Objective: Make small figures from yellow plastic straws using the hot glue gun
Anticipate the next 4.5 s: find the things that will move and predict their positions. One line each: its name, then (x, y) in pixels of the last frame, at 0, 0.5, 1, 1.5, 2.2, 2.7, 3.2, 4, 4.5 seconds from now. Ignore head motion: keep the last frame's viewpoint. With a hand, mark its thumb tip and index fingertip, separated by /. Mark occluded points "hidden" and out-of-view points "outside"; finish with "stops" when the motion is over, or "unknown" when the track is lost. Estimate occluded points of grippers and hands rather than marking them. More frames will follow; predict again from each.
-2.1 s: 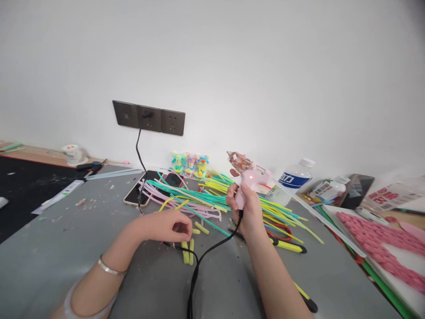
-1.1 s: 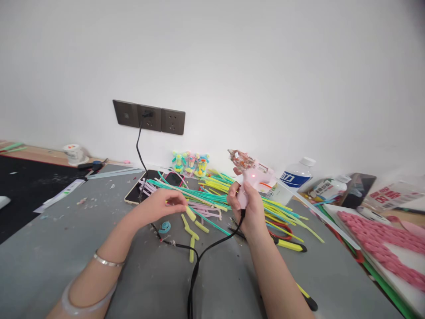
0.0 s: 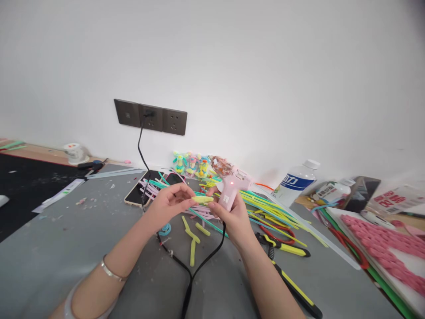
pink hot glue gun: (232, 182) (234, 182) (236, 182) (236, 181) (239, 179) (232, 185) (229, 188) (218, 192) (219, 190)
short yellow straw piece: (203, 200) (203, 201) (204, 201) (202, 201) (199, 198) (188, 186) (186, 182) (183, 184) (182, 184)
left hand: (199, 201)/(194, 200) (198, 199)/(195, 198) (200, 200)/(196, 199) (200, 203)/(197, 202) (196, 199)/(194, 198) (187, 189)/(185, 187) (184, 186)/(182, 184) stops
right hand: (208, 201)/(217, 194) (208, 203)/(215, 197) (207, 201)/(212, 199) (207, 200)/(211, 200) (215, 197)/(218, 200) (233, 188)/(214, 191) (229, 187)/(213, 195) (216, 197)/(204, 210) (216, 196)/(211, 215)

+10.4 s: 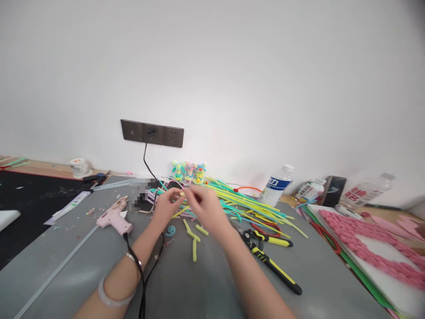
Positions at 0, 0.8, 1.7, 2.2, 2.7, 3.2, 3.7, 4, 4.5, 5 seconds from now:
short yellow straw piece: hidden (187, 193) (199, 205) (202, 209) (204, 215) (205, 225) (205, 226) (206, 227) (205, 224) (203, 220)
short yellow straw piece: (193, 235) (205, 218) (215, 198) (216, 203) (214, 214) (212, 222) (211, 224) (210, 224) (208, 225) (205, 221)
right hand: (181, 193)/(184, 208) (200, 210)/(205, 215) (214, 197)/(214, 198) (215, 199)/(219, 206) (214, 211)/(214, 216) (211, 219)/(215, 224) (210, 223)/(213, 227) (208, 224)/(212, 228) (207, 225)/(211, 226) (205, 223)/(209, 224)

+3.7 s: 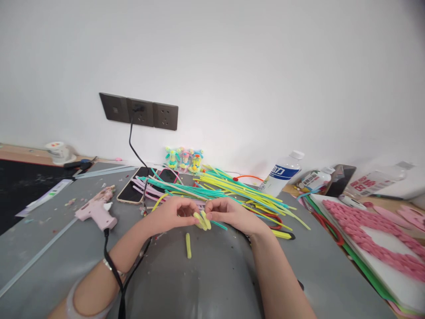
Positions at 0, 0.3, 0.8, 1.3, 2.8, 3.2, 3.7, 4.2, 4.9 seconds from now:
short yellow straw piece: (200, 220) (200, 220) (199, 218) (198, 214) (196, 196) (195, 195) (193, 197) (192, 201) (196, 197)
short yellow straw piece: (206, 220) (204, 220) (203, 220) (200, 215) (196, 194) (196, 194) (194, 197) (193, 200) (197, 197)
left hand: (200, 221)/(198, 219) (201, 223)/(200, 221) (199, 222)/(199, 218) (200, 218)/(199, 215) (193, 198)/(190, 196) (195, 200)/(193, 191) (195, 200)/(194, 198) (193, 202)/(192, 201) (191, 199)/(191, 198)
right hand: (204, 218)/(209, 221) (202, 219)/(207, 222) (201, 220)/(206, 221) (199, 218)/(204, 218) (197, 200)/(201, 193) (197, 197)/(201, 195) (197, 200)/(198, 199) (196, 202)/(197, 202) (201, 198)/(202, 197)

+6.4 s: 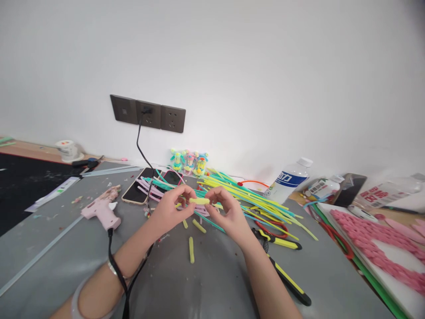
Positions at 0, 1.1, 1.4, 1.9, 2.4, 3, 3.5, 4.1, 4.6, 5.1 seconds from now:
short yellow straw piece: (199, 202) (200, 203) (200, 204) (200, 203) (200, 204) (200, 200) (201, 199) (201, 199) (202, 199) (191, 184)
short yellow straw piece: (200, 200) (201, 201) (200, 202) (201, 201) (201, 202) (201, 199) (202, 198) (202, 197) (202, 197) (192, 182)
left hand: (195, 204)/(194, 203) (196, 204)/(195, 203) (196, 204)/(196, 204) (195, 203)/(196, 202) (195, 204)/(196, 204) (197, 201)/(198, 197) (196, 198)/(196, 197) (198, 201)/(196, 200) (197, 199)/(195, 198) (188, 187)/(184, 186)
right hand: (207, 203)/(207, 200) (209, 205)/(208, 205) (208, 206)/(207, 205) (209, 205)/(208, 204) (209, 207)/(207, 206) (206, 201)/(207, 201) (207, 199)/(207, 201) (210, 197)/(207, 194) (207, 201)/(206, 195) (204, 202)/(199, 193)

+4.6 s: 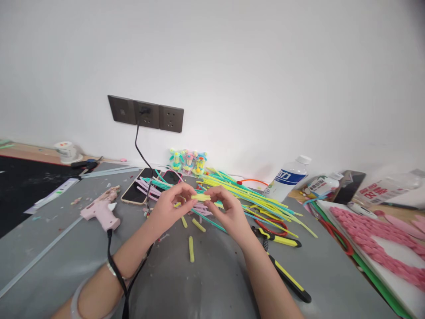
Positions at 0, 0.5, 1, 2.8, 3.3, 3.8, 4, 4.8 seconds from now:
pink hot glue gun: (100, 209) (100, 209) (100, 209) (234, 188) (221, 191) (216, 193) (220, 191) (223, 192)
short yellow straw piece: (201, 198) (190, 183) (187, 182) (188, 188) (186, 187) (185, 184) (185, 184) (202, 205)
short yellow straw piece: (201, 196) (190, 181) (187, 180) (189, 186) (187, 185) (186, 183) (186, 183) (203, 203)
left hand: (195, 199)/(194, 197) (186, 187)/(183, 185) (183, 186)/(180, 184) (186, 191)/(182, 191) (184, 190)/(180, 190) (183, 186)/(179, 188) (183, 186)/(178, 187) (195, 207)/(196, 207)
right hand: (205, 200)/(205, 194) (203, 201)/(198, 192) (160, 215)/(157, 222) (235, 190)/(218, 190) (219, 199)/(213, 211) (214, 200)/(207, 208) (218, 198)/(207, 202) (209, 200)/(209, 194)

